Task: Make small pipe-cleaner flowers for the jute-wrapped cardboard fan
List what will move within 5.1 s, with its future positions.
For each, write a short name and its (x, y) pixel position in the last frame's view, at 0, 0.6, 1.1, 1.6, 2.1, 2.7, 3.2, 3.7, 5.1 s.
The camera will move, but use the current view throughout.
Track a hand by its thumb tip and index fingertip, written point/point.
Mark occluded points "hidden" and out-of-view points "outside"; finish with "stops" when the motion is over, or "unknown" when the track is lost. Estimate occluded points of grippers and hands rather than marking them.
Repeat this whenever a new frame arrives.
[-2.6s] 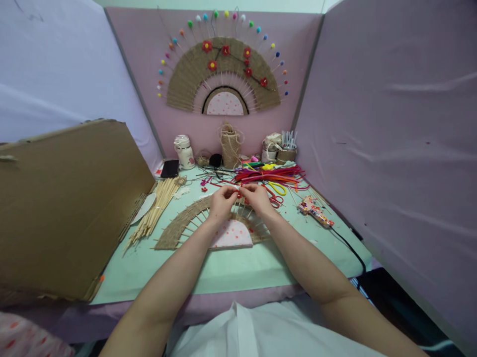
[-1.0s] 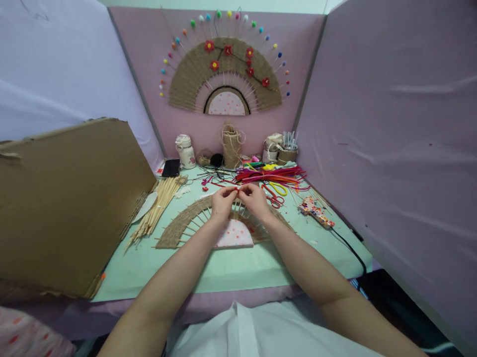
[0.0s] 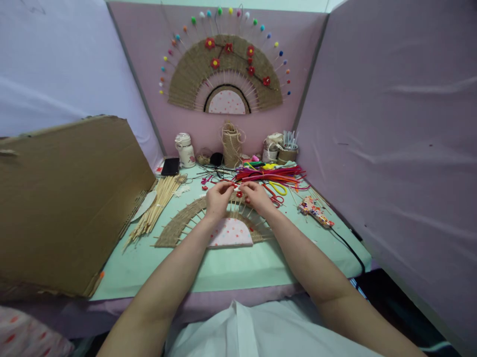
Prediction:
left hand: (234, 188)/(235, 185) (236, 192)/(240, 189) (235, 193)/(236, 191) (234, 192)/(236, 189) (237, 195)/(241, 194) (238, 191)/(237, 189) stops

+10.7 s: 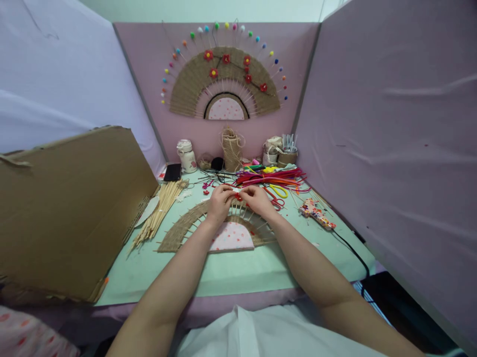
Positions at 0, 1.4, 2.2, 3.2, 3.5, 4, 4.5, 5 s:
left hand: (234, 194)/(237, 194) (235, 191)/(232, 188) (241, 198)/(233, 191) (230, 192)/(223, 191) (235, 191)/(229, 190) (235, 195)/(231, 193) (238, 194)/(234, 193) (238, 194)/(235, 192)

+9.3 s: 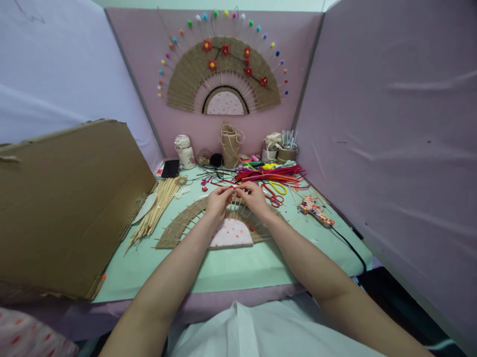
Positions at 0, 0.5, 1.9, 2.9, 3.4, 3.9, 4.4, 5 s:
right hand: (237, 189)/(235, 189) (238, 189)/(236, 193) (239, 189)/(237, 195) (240, 191)/(240, 195) (240, 191)/(239, 193) (238, 191)/(238, 193) (238, 193)/(239, 194) (240, 194)/(242, 197)

